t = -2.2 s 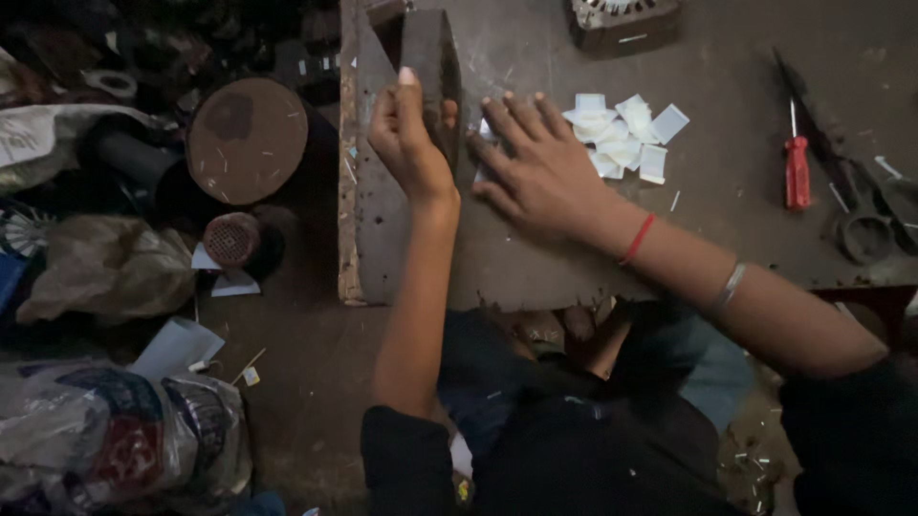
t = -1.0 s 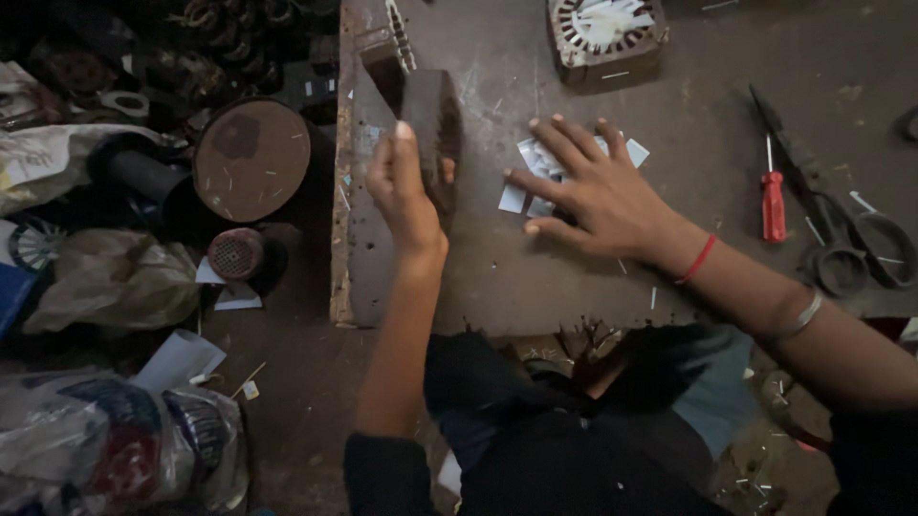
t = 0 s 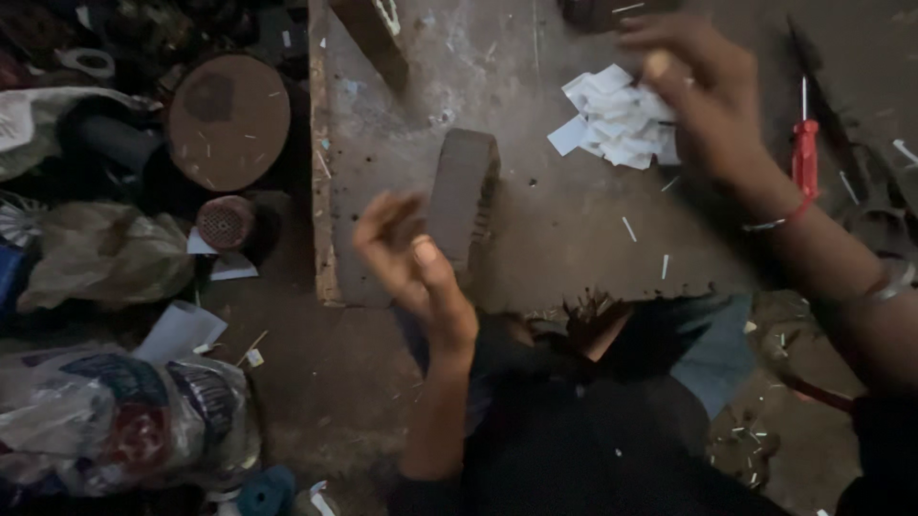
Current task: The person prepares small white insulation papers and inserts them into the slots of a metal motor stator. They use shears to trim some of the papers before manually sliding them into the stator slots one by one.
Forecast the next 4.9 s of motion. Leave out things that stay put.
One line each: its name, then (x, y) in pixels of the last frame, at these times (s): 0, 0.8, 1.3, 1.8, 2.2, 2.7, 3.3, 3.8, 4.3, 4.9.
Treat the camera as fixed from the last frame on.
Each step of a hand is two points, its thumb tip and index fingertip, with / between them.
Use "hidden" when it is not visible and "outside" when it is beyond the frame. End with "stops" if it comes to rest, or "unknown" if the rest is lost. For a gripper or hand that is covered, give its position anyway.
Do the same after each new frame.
large metal shears: (853, 158) (853, 158) (853, 158) (853, 158) (853, 158) (836, 154) (872, 246) (698, 333) (661, 339) (665, 332)
pile of white insulation papers: (617, 119) (608, 98) (602, 96) (597, 100) (616, 124) stops
small white insulation paper: (568, 136) (575, 150) (555, 174) hidden hidden hidden (613, 206) (615, 197) (627, 211) (644, 227)
left hand: (427, 250)/(398, 209) (590, 181)/(577, 158) (590, 191)/(572, 182) (604, 198)/(605, 172) (595, 187)/(593, 171) (635, 204)/(662, 180) (616, 207)/(629, 178) (602, 194)/(621, 173) (614, 210)/(631, 188) (638, 232)/(647, 215)
right hand: (654, 81)/(636, 48) (582, 141)/(571, 91) (579, 135)/(572, 88) (568, 144)/(555, 95) (676, 55)/(575, 53) (862, 183)/(883, 163) (861, 334)/(892, 299) (707, 410)/(652, 380) (671, 413)/(634, 383) (647, 406)/(637, 377)

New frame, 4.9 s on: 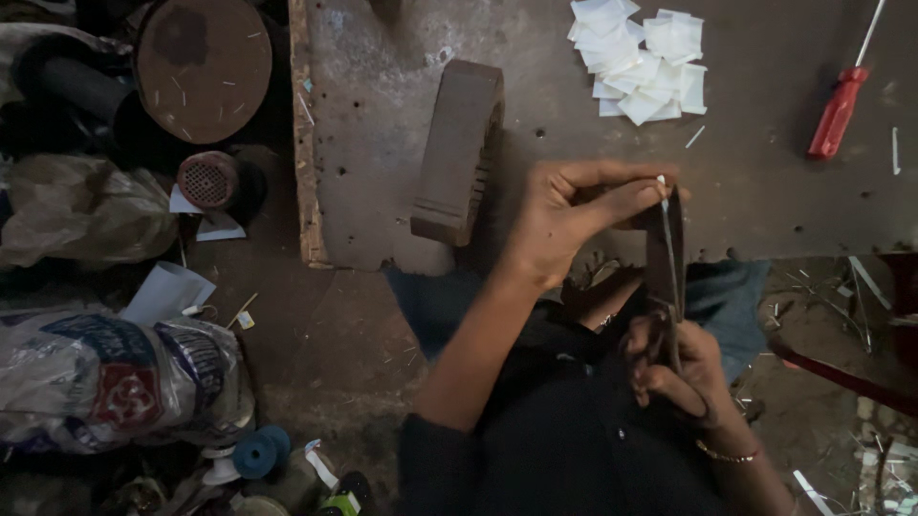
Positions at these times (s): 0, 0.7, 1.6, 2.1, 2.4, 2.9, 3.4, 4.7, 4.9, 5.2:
metal motor stator: (459, 152) (459, 152) (459, 152) (459, 152) (459, 152) (459, 152) (459, 152) (461, 142) (467, 154) (498, 177)
large metal shears: (668, 304) (682, 315) (677, 315) (765, 321) (804, 269) (897, 144) stops
small white insulation paper: (660, 189) (632, 178) (665, 208) (663, 199) (670, 189) (674, 291) (644, 331) (542, 214) (536, 215) (525, 208)
left hand: (651, 195)/(663, 176) (623, 172)/(621, 140) (652, 207)/(670, 191) (650, 196)/(674, 174) (653, 190)/(657, 187) (660, 318)/(662, 299) (633, 359)/(636, 333) (457, 199)/(426, 141) (471, 213)/(441, 158) (510, 264)/(472, 166)
right hand: (643, 378)/(633, 347) (659, 391)/(642, 349) (657, 395)/(637, 355) (687, 360)/(715, 329) unknown

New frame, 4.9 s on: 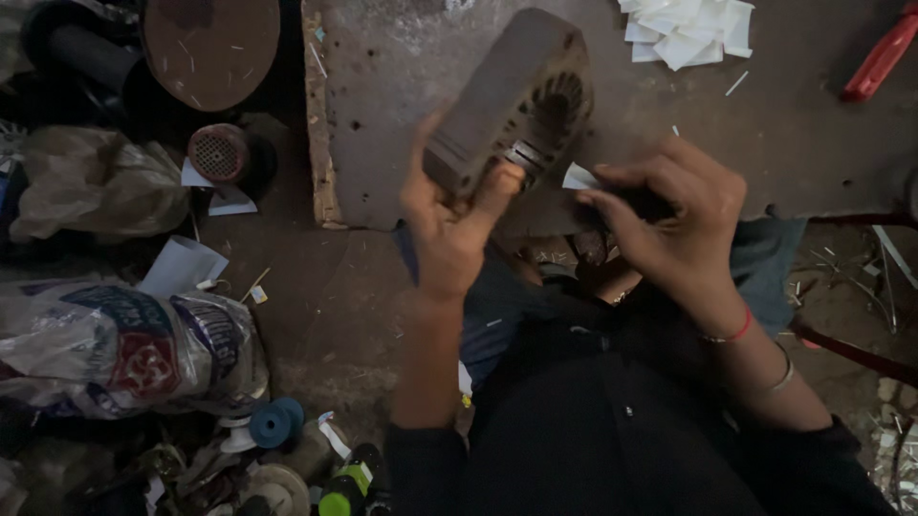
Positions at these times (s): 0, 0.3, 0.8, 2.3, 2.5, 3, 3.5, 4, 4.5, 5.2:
metal motor stator: (509, 107) (546, 131) (551, 133) (546, 109) stops
large metal shears: outside outside outside outside outside outside (808, 278) (731, 279) (721, 281) (728, 291)
small white insulation paper: hidden hidden hidden hidden hidden (756, 51) (735, 116) (722, 151) (723, 154) (729, 157)
left hand: (511, 175)/(478, 114) (555, 230)/(513, 121) (450, 148)/(515, 118) (380, 173)/(390, 145) (607, 294)/(606, 278) (734, 95)/(751, 68) (718, 103)/(737, 97) (710, 149)/(736, 133) (713, 149)/(736, 110) (708, 156)/(733, 142)
right hand: (584, 187)/(606, 173) (598, 178)/(598, 179) (575, 169)/(591, 170) (792, 110)/(793, 81) outside (888, 256)/outside (765, 365)/(733, 331) (688, 359)/(679, 331) (675, 350)/(678, 322) (694, 378)/(671, 333)

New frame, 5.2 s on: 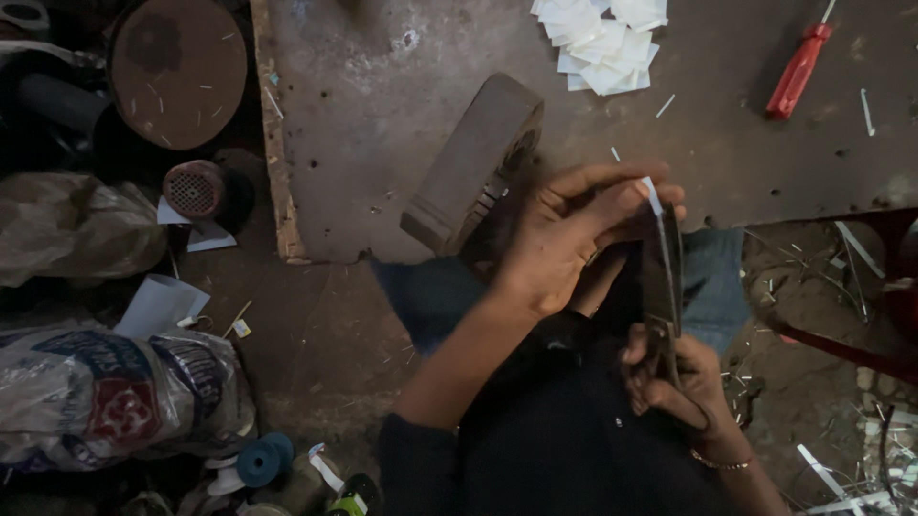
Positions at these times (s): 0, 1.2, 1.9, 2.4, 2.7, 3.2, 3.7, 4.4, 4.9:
metal motor stator: (472, 165) (472, 165) (472, 165) (472, 165) (472, 165) (472, 165) (472, 165) (453, 153) (458, 161)
large metal shears: (663, 318) hidden (819, 37) (801, 65) stops
small white insulation paper: (650, 193) hidden (647, 196) (672, 298) (613, 300) (632, 306) (588, 250) hidden hidden
left hand: (631, 193)/(653, 179) (620, 295)/(630, 280) (623, 201)/(633, 171) (593, 281)/(596, 264) (593, 312)/(605, 278) (611, 333)/(615, 307) (524, 307)/(509, 291) (441, 258)/(422, 151) (473, 264)/(415, 162)
right hand: (648, 399)/(627, 354) (899, 167)/outside (825, 158)/(812, 135) (692, 291)/(689, 286) (640, 298)/(620, 279) (664, 290)/(668, 288) (599, 261)/(619, 236) (492, 202)/(503, 195) (488, 197)/(517, 173)

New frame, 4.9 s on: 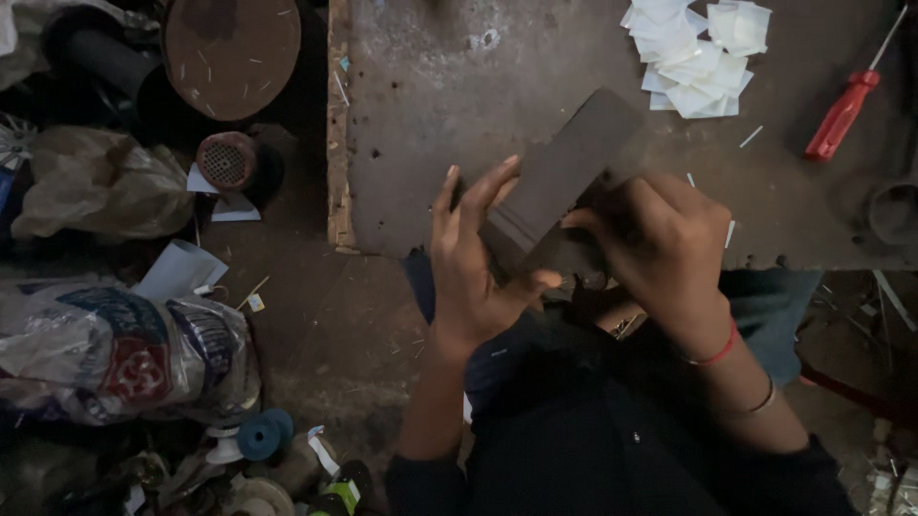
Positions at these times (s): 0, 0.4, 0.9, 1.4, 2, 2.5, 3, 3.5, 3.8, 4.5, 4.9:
metal motor stator: (567, 176) (555, 170) (556, 174) (564, 171) (577, 159) stops
large metal shears: (897, 151) (897, 151) (897, 151) (897, 151) (897, 151) (897, 151) outside (820, 310) (775, 310) (685, 309) (707, 310)
small white insulation paper: hidden hidden hidden hidden (804, 20) (676, 259) (706, 200) (718, 188) (713, 192) stops
left hand: (560, 282)/(504, 171) (572, 231)/(484, 181) (574, 234)/(492, 181) (579, 240)/(492, 174) (504, 271)/(435, 216) (662, 247)/(674, 207) (693, 208)/(707, 183) (707, 190)/(735, 163) (702, 196)/(732, 162) (683, 188)/(710, 156) (688, 193)/(713, 164)
right hand: (568, 213)/(604, 193) (576, 217)/(609, 206) (756, 139)/(746, 97) (788, 70)/(780, 65) (830, 64)/(814, 46) (805, 247)/(818, 226) (864, 281)/(903, 263) (721, 350)/(724, 332) (777, 335)/(786, 316) (658, 362)/(677, 292) (681, 377)/(699, 291)

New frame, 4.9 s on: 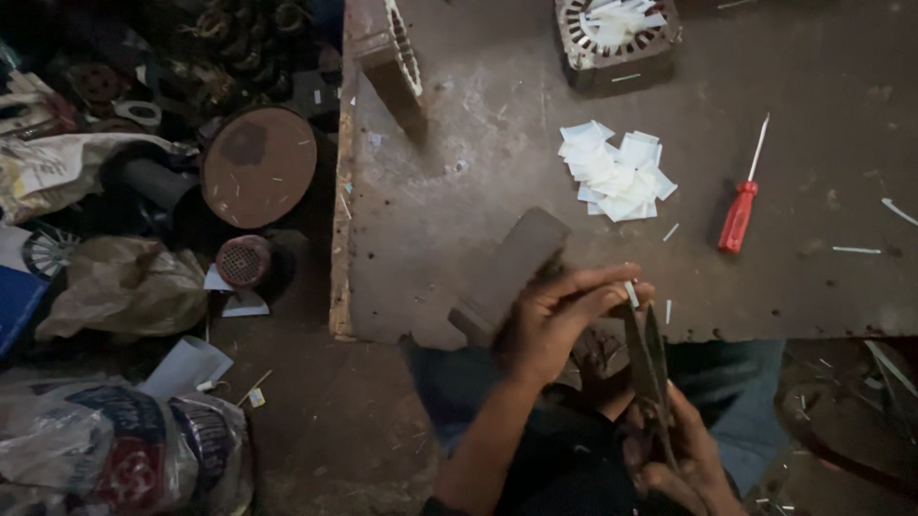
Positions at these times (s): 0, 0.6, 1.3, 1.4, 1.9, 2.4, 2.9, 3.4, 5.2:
large metal shears: (653, 398) (650, 404) (666, 410) (677, 417) (628, 408) (638, 420) (647, 411) (643, 411) hidden
small white insulation paper: (631, 294) (634, 284) (629, 295) (630, 322) (618, 307) (631, 321) (626, 304) (637, 315) (649, 340)
left hand: (614, 296)/(630, 274) (621, 289)/(636, 265) (624, 301)/(637, 265) (636, 299)/(626, 276) (584, 312)/(608, 300) (620, 325)/(626, 310) (614, 309)/(624, 289) (623, 322)/(631, 301) (641, 349)/(661, 324)
right hand: (649, 469)/(657, 383) (652, 475)/(664, 379) (654, 489)/(679, 390) (665, 499)/(695, 402) (658, 503)/(654, 401) (651, 506)/(663, 401) (667, 508)/(662, 400) (649, 503)/(665, 398) (844, 400)/(866, 346)

